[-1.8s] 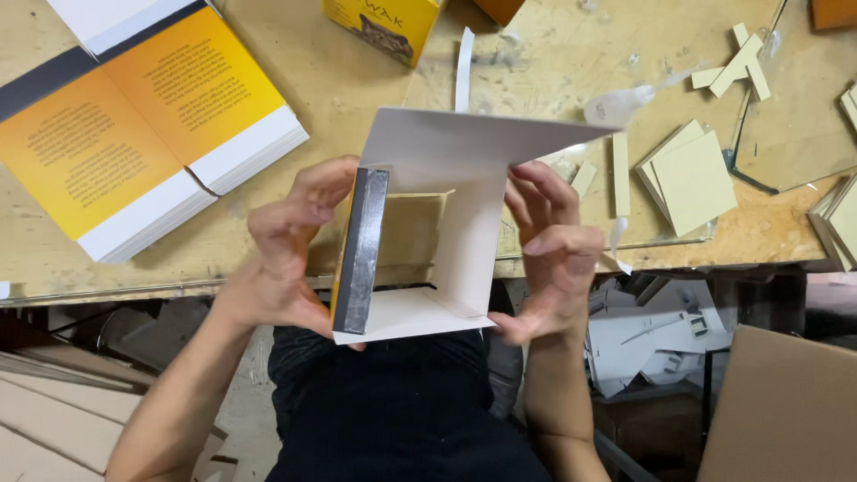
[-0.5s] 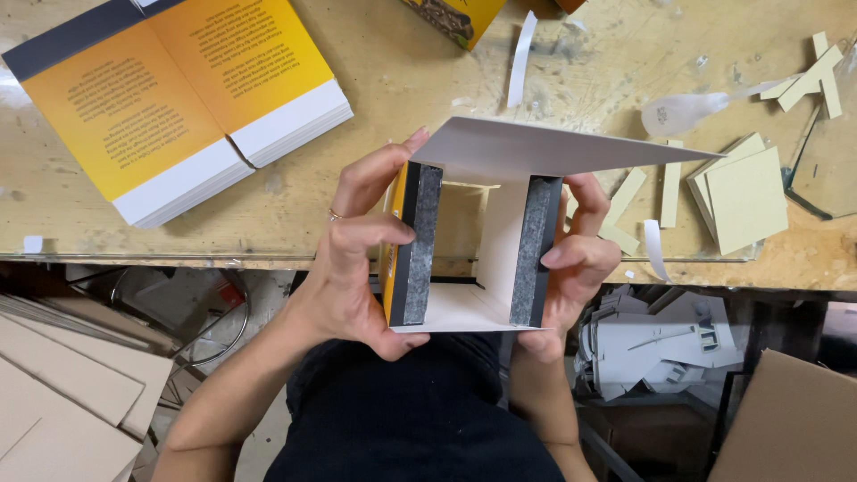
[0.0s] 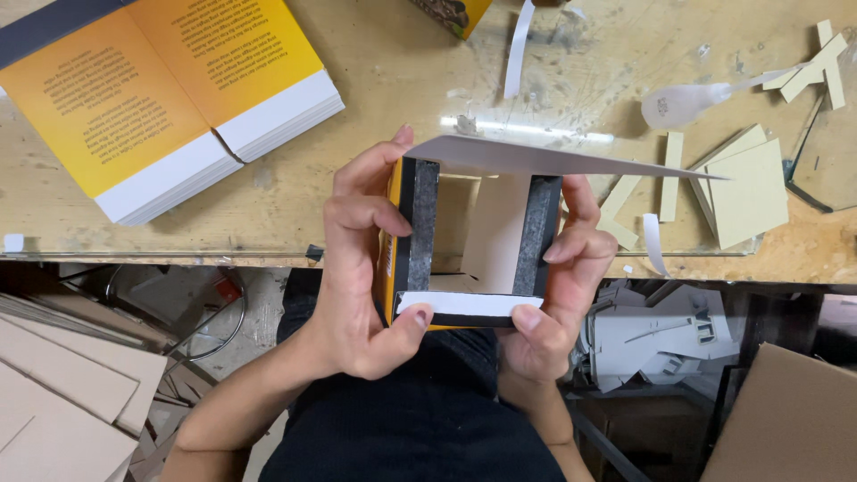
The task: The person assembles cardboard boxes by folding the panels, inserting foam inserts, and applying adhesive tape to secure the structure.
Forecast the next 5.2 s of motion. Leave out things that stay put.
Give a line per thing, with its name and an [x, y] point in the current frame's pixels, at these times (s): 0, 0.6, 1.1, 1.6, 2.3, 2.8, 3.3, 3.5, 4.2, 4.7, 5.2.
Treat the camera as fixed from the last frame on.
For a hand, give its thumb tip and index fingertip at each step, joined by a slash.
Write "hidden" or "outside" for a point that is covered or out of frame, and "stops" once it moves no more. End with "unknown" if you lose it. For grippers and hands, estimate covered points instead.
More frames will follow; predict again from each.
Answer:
yellow and black coffee box: [474, 234] [472, 234] [481, 242] [483, 254] [462, 216] [442, 206] [450, 241] [430, 207] [469, 224] stops
white tape backing strip: [469, 304] [474, 305] [490, 323] [481, 334] [479, 299] [477, 304] [539, 309] [736, 342] hidden hidden hidden
left hand: [418, 304]/[399, 230] [437, 356]/[393, 201] [472, 350]/[407, 179] [469, 355]/[413, 193] [460, 325]/[382, 200] [450, 334]/[423, 238] [486, 332]/[383, 196] [431, 324]/[315, 126] [439, 326]/[420, 138] [438, 326]/[427, 178] [441, 333]/[429, 180]
right hand: [523, 305]/[554, 261] [527, 305]/[562, 264] [483, 362]/[482, 339] [485, 369]/[479, 335] [429, 395]/[408, 346] [486, 352]/[475, 331] [577, 341]/[569, 336] [805, 394]/[776, 386] [508, 320]/[587, 105] [503, 319]/[543, 184] [532, 313]/[527, 210]

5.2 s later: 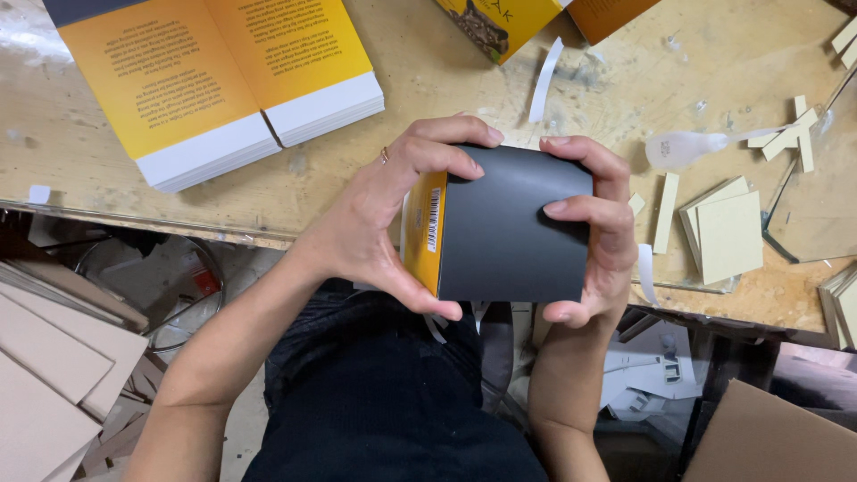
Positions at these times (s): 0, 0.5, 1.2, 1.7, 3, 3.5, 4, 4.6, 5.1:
yellow and black coffee box: [502, 225] [498, 228] [508, 217] [503, 211] [447, 168] [448, 186] [511, 178] [525, 180] [513, 189]
beige square insert board: [730, 237] [730, 237] [730, 237] [730, 237] [730, 237] [753, 237] [803, 282] [527, 239] [489, 253]
left hand: [463, 322]/[475, 175] [471, 320]/[486, 192] [462, 318]/[492, 310] [454, 310]/[469, 308] [411, 274]/[374, 64] [450, 250]/[435, 87] [474, 221]/[473, 63] [477, 211]/[484, 107] [452, 200]/[469, 164]
right hand: [555, 307]/[556, 215] [528, 309]/[550, 211] [533, 299]/[524, 304] [543, 306]/[561, 298] [621, 248]/[617, 226] [718, 258]/[779, 230] [825, 311]/[854, 271] [583, 293]/[578, 274] [514, 294]/[486, 256]

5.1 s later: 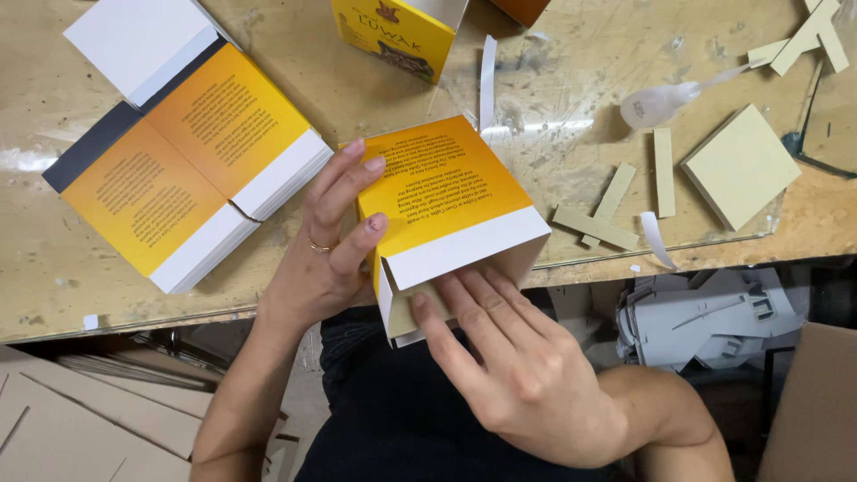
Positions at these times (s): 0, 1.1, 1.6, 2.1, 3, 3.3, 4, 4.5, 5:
yellow and black coffee box: [449, 221] [453, 228] [441, 215] [448, 218] [448, 222] [382, 211] [406, 210] [418, 212] [423, 209]
beige square insert board: [422, 303] [410, 305] hidden hidden [438, 266] hidden hidden hidden hidden
translucent glue bottle: [656, 104] [656, 104] [656, 104] [656, 104] [656, 104] [656, 104] [656, 104] [658, 116] [527, 308]
left hand: [404, 240]/[384, 223] [418, 239]/[387, 225] [435, 291]/[409, 264] [404, 323]/[424, 307] [419, 338]/[435, 308] [344, 383]/[423, 228] [444, 219]/[468, 153] [448, 219]/[467, 157] [456, 216]/[472, 154]
right hand: [450, 338]/[426, 302] [454, 340]/[426, 291] [466, 293]/[473, 291] [458, 288]/[476, 281] [462, 304]/[456, 285] [436, 247]/[443, 243] [460, 267]/[443, 257] [656, 113]/[715, 95] [525, 298]/[532, 288]

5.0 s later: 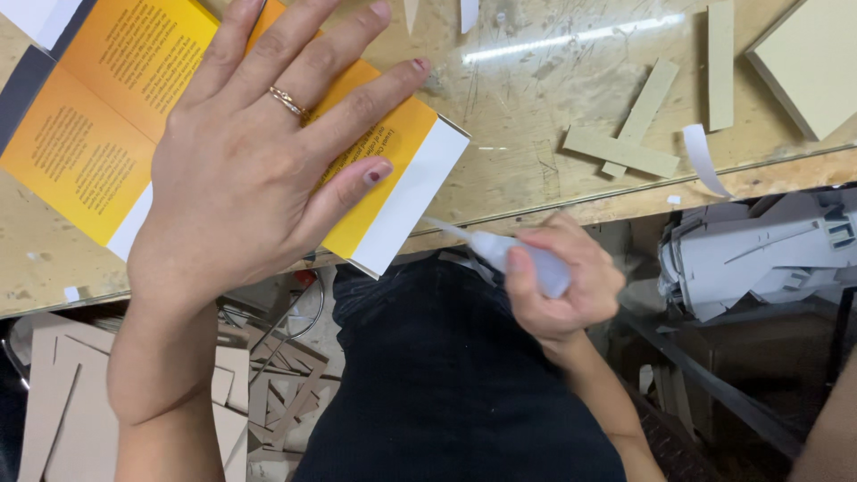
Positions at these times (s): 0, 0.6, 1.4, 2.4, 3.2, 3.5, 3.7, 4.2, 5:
translucent glue bottle: [522, 261] [489, 237] [484, 254] [664, 143] [656, 19] stops
right hand: [519, 249]/[529, 236] [471, 211]/[485, 208] [466, 237]/[475, 232] [645, 152]/[661, 106] [451, 210]/[455, 188] [414, 238]/[412, 210] [401, 250]/[411, 213] [383, 261]/[401, 202] [379, 269]/[402, 182]

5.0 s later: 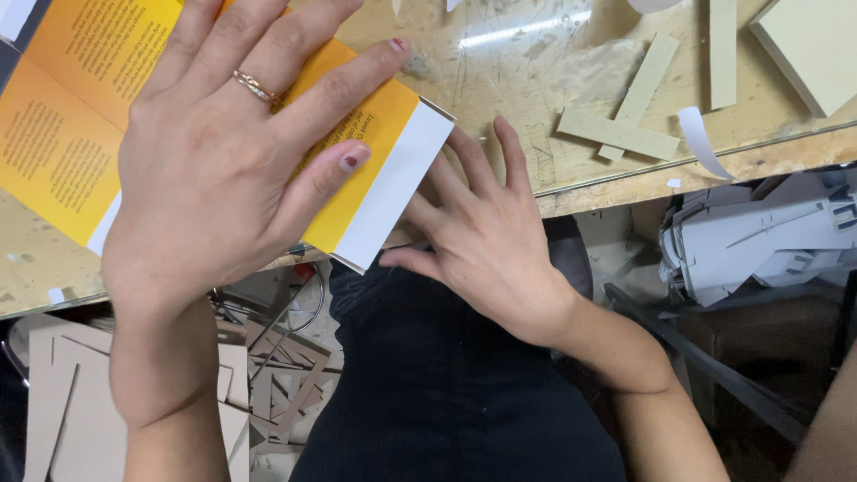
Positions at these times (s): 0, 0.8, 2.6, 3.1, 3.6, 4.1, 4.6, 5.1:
yellow and black coffee box: [341, 141] [339, 136] [409, 170] [370, 162] [393, 167] [412, 180] [382, 159] [378, 169]
beige square insert board: hidden hidden hidden hidden hidden hidden [326, 97] [344, 102]
beige square insert board: [820, 40] [820, 40] hidden [439, 298] [376, 259] [383, 239] hidden hidden
left hand: [368, 136]/[398, 45] [368, 127]/[393, 36] [374, 246]/[273, 88] [356, 228]/[212, 144] [345, 213]/[286, 198] [375, 226]/[257, 114] [338, 276]/[380, 291] [353, 281]/[375, 272]
right hand: [373, 259]/[394, 168] [384, 237]/[367, 214] unknown

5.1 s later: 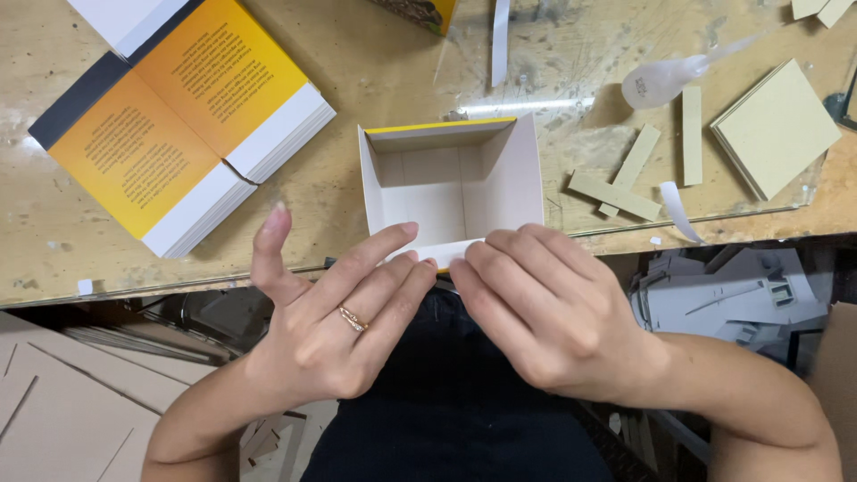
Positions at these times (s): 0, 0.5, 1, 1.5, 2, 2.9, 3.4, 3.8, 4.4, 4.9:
yellow and black coffee box: [451, 191] [448, 190] [395, 177] [407, 173] [413, 167] [411, 158] [408, 158] [408, 163] [407, 165] [406, 171]
beige square insert board: [435, 139] [429, 156] hidden hidden hidden hidden hidden hidden hidden hidden
translucent glue bottle: [660, 80] [660, 80] [660, 80] [660, 80] [686, 106] [532, 224] [484, 272] [500, 260] [586, 239] [648, 59]
left hand: [417, 278]/[427, 276] [429, 283]/[424, 270] [456, 164]/[471, 104] [465, 154]/[472, 99] [461, 154]/[467, 98] [469, 159]/[468, 99] [467, 156]/[466, 98] [468, 158]/[468, 100] [462, 158]/[463, 99] [458, 160]/[463, 101]
right hand: [472, 279]/[463, 267] [464, 278]/[451, 255] [441, 211]/[436, 213] [479, 231]/[452, 204] [670, 115]/[730, 99] [526, 208]/[530, 209] [474, 263]/[481, 254] [491, 246]/[497, 241] [593, 248]/[578, 217] [619, 62]/[667, 27]

